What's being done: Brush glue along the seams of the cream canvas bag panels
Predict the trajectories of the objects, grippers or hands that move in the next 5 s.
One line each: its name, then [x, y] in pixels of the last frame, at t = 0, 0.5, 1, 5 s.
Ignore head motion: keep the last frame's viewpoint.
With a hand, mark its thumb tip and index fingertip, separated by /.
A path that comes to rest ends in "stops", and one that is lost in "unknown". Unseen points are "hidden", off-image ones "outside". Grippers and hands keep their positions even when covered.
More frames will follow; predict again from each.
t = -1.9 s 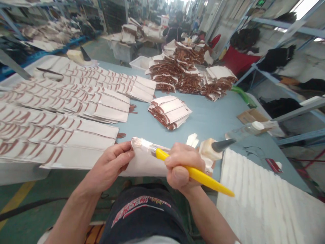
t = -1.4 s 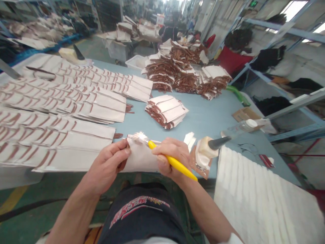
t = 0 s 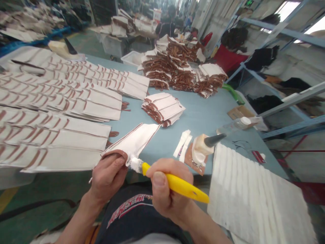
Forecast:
yellow-handled glue brush: [164, 178] [161, 138] [180, 128] hidden
cream canvas bag panel with brown trim: [133, 142] [137, 150] [140, 155] hidden
left hand: [123, 162]/[127, 169] [127, 165]/[126, 176] [125, 156]/[131, 161] [144, 101]/[142, 101]
right hand: [155, 169]/[148, 174] [159, 124]/[158, 139] [178, 121]/[172, 129] unknown

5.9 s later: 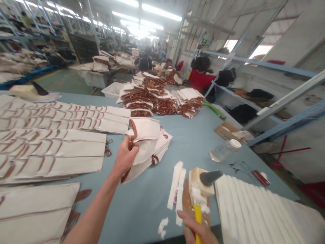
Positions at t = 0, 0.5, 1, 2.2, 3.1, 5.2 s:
yellow-handled glue brush: hidden [152, 190] outside outside hidden hidden
cream canvas bag panel with brown trim: [142, 146] [137, 224] outside outside outside outside
left hand: [137, 145]/[138, 140] outside/[129, 236] outside outside outside outside

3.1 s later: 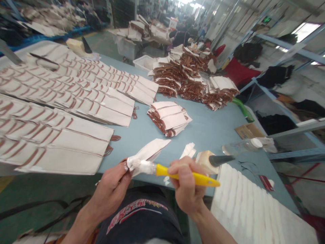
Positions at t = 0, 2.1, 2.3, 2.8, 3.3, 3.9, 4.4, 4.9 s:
yellow-handled glue brush: hidden hidden [167, 154] [157, 141] [160, 138] [170, 142] [161, 144] [167, 133]
cream canvas bag panel with brown trim: [146, 155] [143, 178] [144, 176] [138, 173] [141, 167] [148, 169] [144, 173] [149, 162]
left hand: [132, 169]/[136, 177] [136, 169]/[133, 171] [137, 168]/[134, 169] [139, 161]/[138, 162] [137, 167]/[133, 171] [134, 172]/[132, 173] [139, 172]/[138, 170] [139, 172]/[142, 179]

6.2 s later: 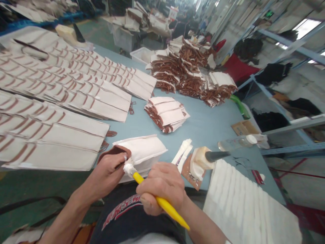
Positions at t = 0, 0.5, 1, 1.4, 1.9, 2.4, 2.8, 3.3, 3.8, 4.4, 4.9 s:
yellow-handled glue brush: [152, 193] [176, 159] [163, 158] [158, 172] [154, 145] [168, 131] [179, 142] [158, 157] [156, 165] [163, 159] [177, 156]
cream canvas bag panel with brown trim: [139, 155] [136, 157] [133, 162] [130, 162] [132, 175] [147, 163] [141, 175] [144, 176] [136, 175] [138, 170] [141, 167]
left hand: [128, 162]/[122, 174] [129, 162]/[128, 173] [130, 165]/[132, 175] [129, 166]/[132, 175] [135, 163]/[137, 163] [137, 173]/[141, 176] [126, 170]/[126, 178] [130, 177]/[131, 184] [130, 166]/[133, 175] [131, 174]/[133, 175] [127, 169]/[125, 182]
right hand: [140, 201]/[135, 201] [178, 149]/[165, 160] [170, 149]/[159, 159] [156, 160]/[148, 171] [157, 146]/[151, 143] [169, 127]/[162, 128] [188, 134]/[176, 141] [155, 145]/[149, 158] [150, 170]/[144, 165] [152, 166]/[148, 166] [187, 150]/[173, 156]

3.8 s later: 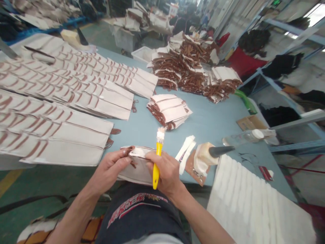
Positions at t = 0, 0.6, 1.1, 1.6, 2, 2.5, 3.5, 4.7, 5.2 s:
yellow-handled glue brush: [158, 156] [165, 151] [177, 145] [165, 132] [167, 134] [149, 161] [161, 131] [161, 132] [167, 126]
cream canvas bag panel with brown trim: [139, 166] [142, 161] [144, 158] [147, 164] [147, 160] [142, 146] [149, 163] [144, 170] [149, 158]
left hand: [133, 158]/[137, 166] [135, 164]/[136, 167] [130, 160]/[130, 172] [130, 160]/[131, 169] [130, 156]/[133, 163] [136, 153]/[135, 162] [134, 159]/[131, 153] [136, 164]/[139, 156] [134, 166]/[140, 161]
right hand: [152, 160]/[147, 156] [155, 158]/[151, 157] [187, 139]/[174, 146] [163, 123]/[152, 138] [166, 126]/[155, 135] [136, 162]/[132, 167] [163, 131]/[153, 138] [157, 131]/[152, 131] [166, 122]/[159, 125]

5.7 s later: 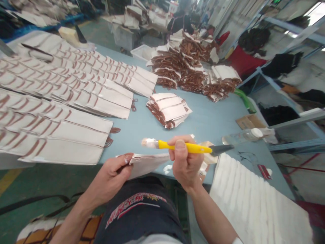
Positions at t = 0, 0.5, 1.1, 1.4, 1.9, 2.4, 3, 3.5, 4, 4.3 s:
yellow-handled glue brush: [177, 146] [178, 174] [155, 167] [167, 167] [171, 146] [158, 139] [162, 157] [155, 169] [166, 169] [153, 183]
cream canvas bag panel with brown trim: [145, 164] [132, 148] [133, 141] [134, 140] [148, 161] [151, 165] [143, 162] [143, 160] [143, 158] [154, 156]
left hand: [132, 164]/[134, 175] [127, 160]/[133, 170] [133, 156]/[138, 161] [129, 154]/[134, 162] [139, 154]/[142, 150] [141, 160]/[143, 155] [138, 159]/[136, 151] [139, 158]/[141, 152] [135, 159]/[137, 155] [139, 163]/[139, 164]
right hand: [177, 140]/[167, 145] [173, 166]/[162, 169] [154, 162]/[147, 169] [165, 160]/[156, 168] [168, 140]/[159, 143] [152, 136]/[147, 144] [158, 162]/[152, 165] [148, 167]/[143, 172] [163, 167]/[154, 169] [150, 186]/[138, 185]

